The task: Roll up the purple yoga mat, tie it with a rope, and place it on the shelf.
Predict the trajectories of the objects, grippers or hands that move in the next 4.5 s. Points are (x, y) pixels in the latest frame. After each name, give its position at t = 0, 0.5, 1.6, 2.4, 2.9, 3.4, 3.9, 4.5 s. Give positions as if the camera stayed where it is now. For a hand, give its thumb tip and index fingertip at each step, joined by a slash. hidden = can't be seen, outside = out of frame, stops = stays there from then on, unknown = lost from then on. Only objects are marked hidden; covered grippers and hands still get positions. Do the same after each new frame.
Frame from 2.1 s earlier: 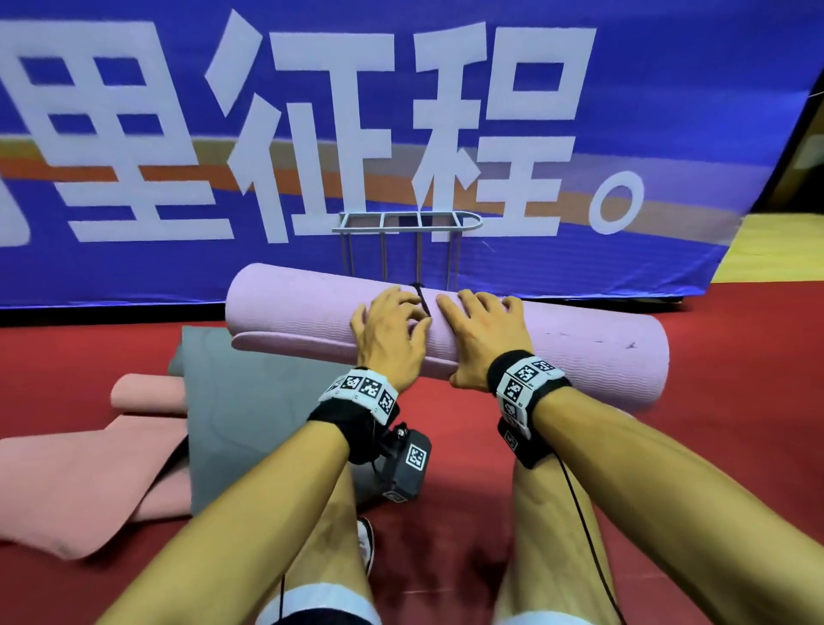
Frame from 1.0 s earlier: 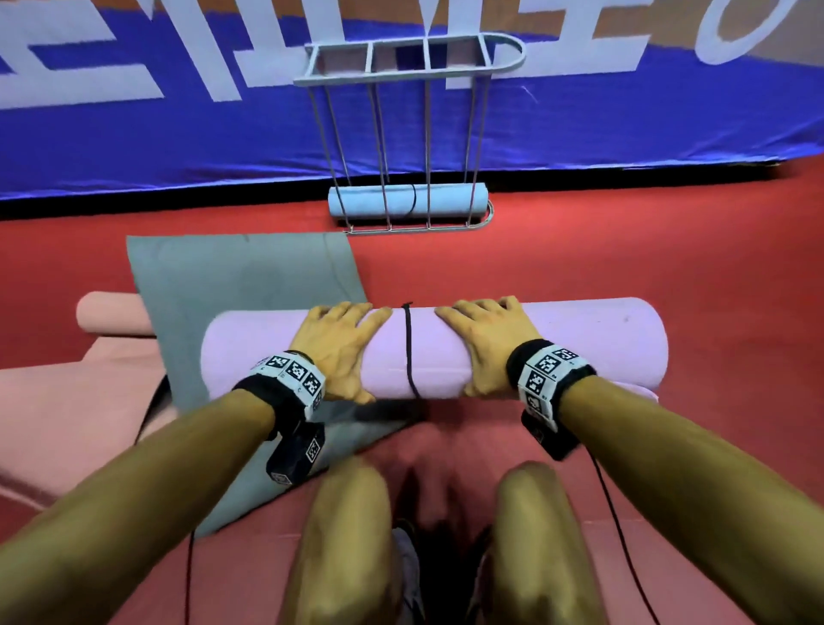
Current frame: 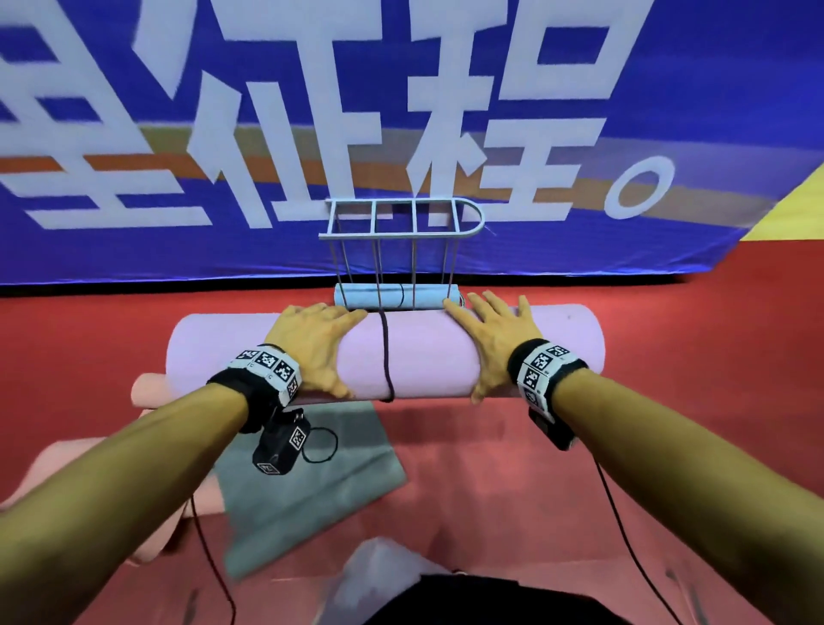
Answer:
purple yoga mat tied with rope: (389, 353) (417, 338) (516, 243) (524, 263) (483, 274) (444, 271) (396, 278) (401, 272)
left hand: (351, 401)/(363, 314) (378, 373)/(391, 300) (503, 253)/(494, 218) (511, 272)/(509, 246) (476, 279)/(474, 253) (470, 281)/(461, 278) (451, 292)/(435, 288) (451, 281)/(450, 281)
right hand: (472, 405)/(446, 300) (486, 376)/(472, 301) (561, 242)/(539, 214) (551, 270)/(546, 248) (513, 277)/(509, 258) (473, 276)/(470, 261) (438, 268)/(435, 256) (461, 282)/(466, 279)

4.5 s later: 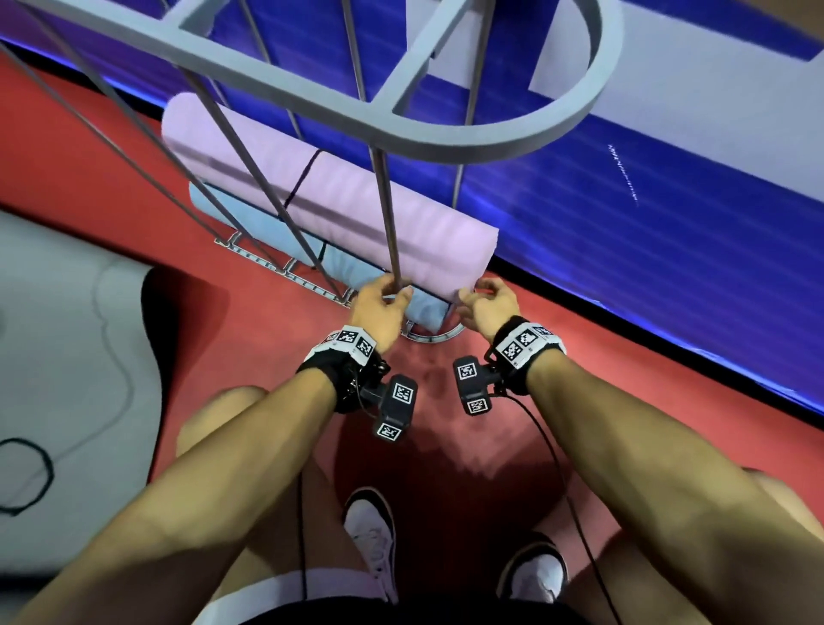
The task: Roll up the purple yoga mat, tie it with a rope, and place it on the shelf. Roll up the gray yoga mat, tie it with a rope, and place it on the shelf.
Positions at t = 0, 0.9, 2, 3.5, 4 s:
left hand: (408, 289)/(409, 283) (441, 359)/(472, 208) unknown
right hand: (450, 294)/(471, 289) (547, 397)/(543, 229) unknown

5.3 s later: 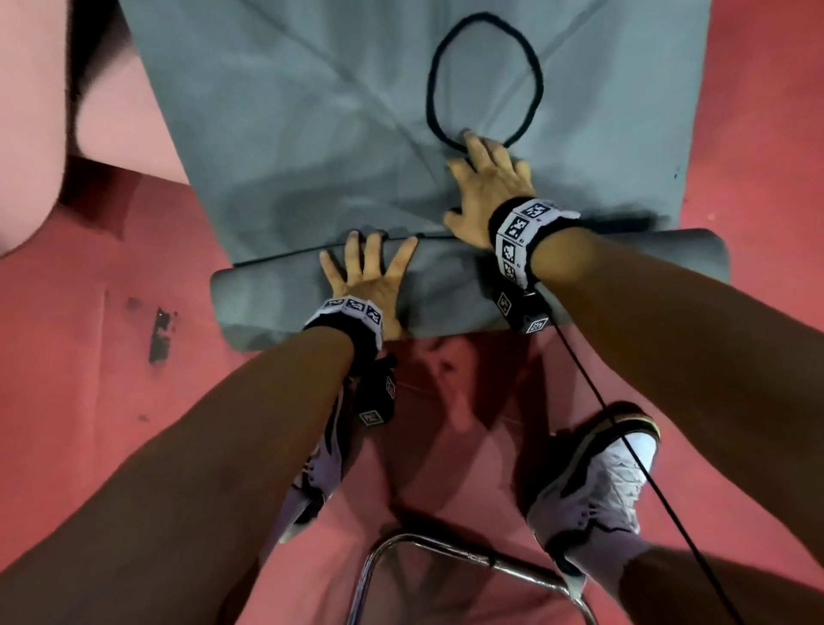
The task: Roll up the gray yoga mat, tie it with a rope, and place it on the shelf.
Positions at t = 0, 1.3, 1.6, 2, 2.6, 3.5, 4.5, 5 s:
gray yoga mat: (431, 180) (361, 161) (271, 284) (444, 288) (533, 516) (453, 524) (714, 484) (768, 567)
left hand: (395, 329)/(407, 234) outside/(454, 604) unknown
right hand: (447, 215)/(455, 162) outside unknown

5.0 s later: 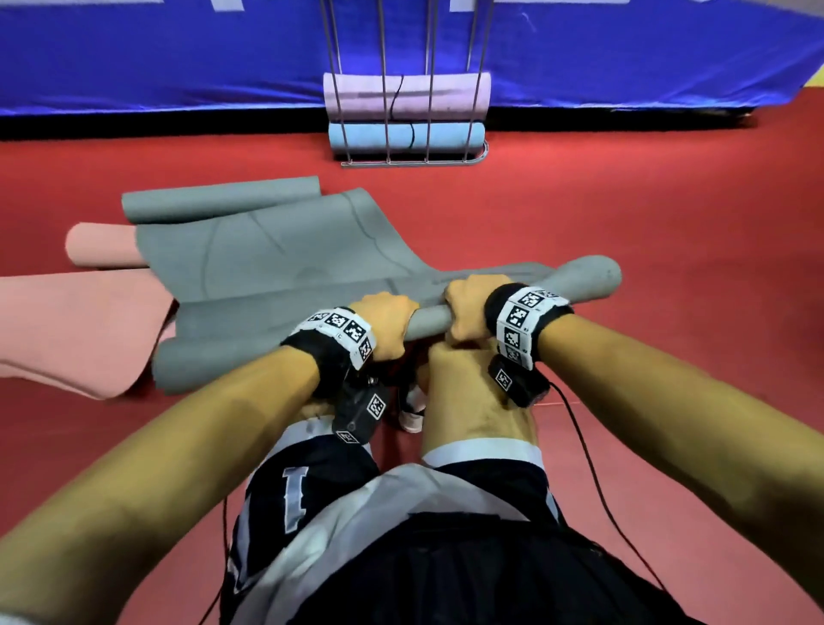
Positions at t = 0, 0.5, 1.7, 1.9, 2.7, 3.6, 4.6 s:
gray yoga mat: (367, 294) (355, 299) (397, 230) (423, 212) (335, 301) (340, 301) (329, 276)
left hand: (394, 343)/(409, 330) (381, 360)/(382, 316) (399, 236)/(430, 208) (437, 221)/(473, 198) (325, 356)/(339, 337) (330, 342)/(339, 303) (333, 319)/(337, 291)
right hand: (451, 336)/(457, 316) (433, 332)/(432, 319) (499, 239)/(498, 228) (550, 234)/(549, 222) (420, 321)/(418, 305) (409, 321)/(410, 290) (391, 291)/(378, 268)

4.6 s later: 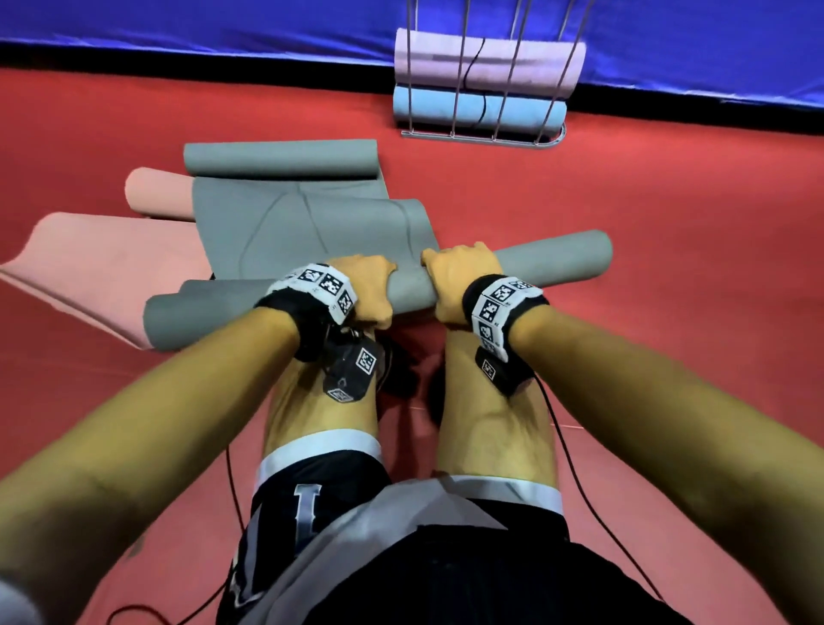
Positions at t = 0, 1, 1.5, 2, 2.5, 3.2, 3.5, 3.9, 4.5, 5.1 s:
gray yoga mat: (380, 277) (434, 146) (591, 170) (423, 256) (423, 312) (424, 321) (420, 325) (427, 314) (428, 293) (461, 167)
left hand: (378, 327)/(386, 295) (389, 169)/(402, 129) (548, 158)/(585, 118) (383, 297)/(396, 247) (392, 359)/(411, 333) (408, 377)/(409, 335) (406, 366)/(417, 318) (409, 371)/(418, 332) (401, 319)/(411, 285) (427, 226)/(437, 152)
right hand: (444, 303)/(433, 274) (521, 160)/(506, 121) (701, 218)/(708, 163) (502, 284)/(493, 239) (497, 378)/(487, 334) (479, 373)/(494, 332) (472, 376)/(494, 328) (478, 362)/(480, 309) (471, 336)/(472, 280) (528, 192)/(513, 132)

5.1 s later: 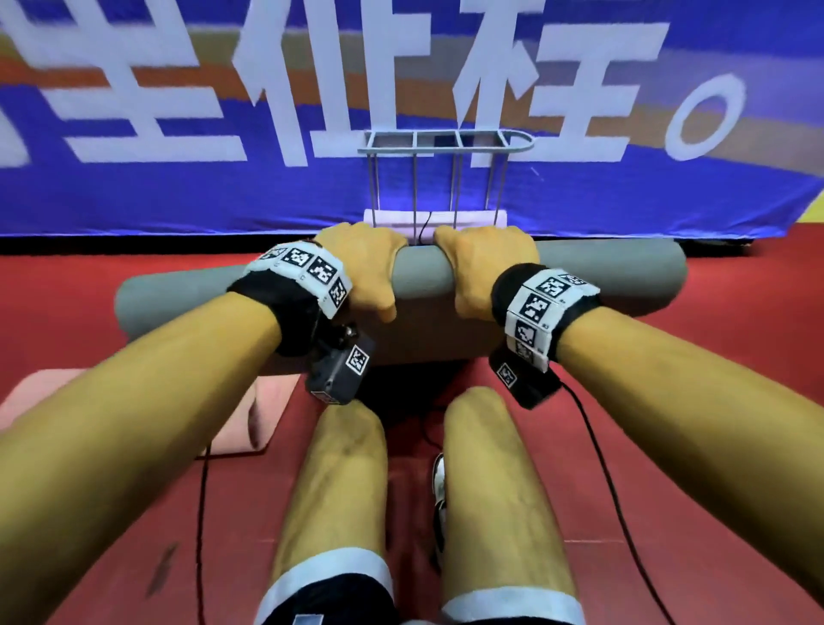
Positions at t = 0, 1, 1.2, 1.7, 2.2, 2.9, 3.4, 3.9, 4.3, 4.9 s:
gray yoga mat: (412, 281) (417, 440) (416, 434) (412, 414) (413, 398) (404, 330) (423, 436) (412, 438) (413, 423) (414, 401)
left hand: (392, 322)/(394, 273) (405, 498)/(405, 439) (410, 491)/(410, 446) (400, 460)/(396, 407) (415, 442)/(401, 397) (386, 367)/(389, 308) (406, 491)/(413, 440) (399, 500)/(402, 416) (391, 475)/(396, 423) (385, 441)/(390, 382)
right hand: (463, 294)/(444, 257) (469, 496)/(454, 449) (459, 483)/(449, 423) (455, 461)/(445, 425) (445, 436)/(435, 393) (450, 355)/(448, 303) (481, 484)/(474, 424) (469, 475)/(463, 436) (451, 482)/(434, 404) (439, 438)/(426, 388)

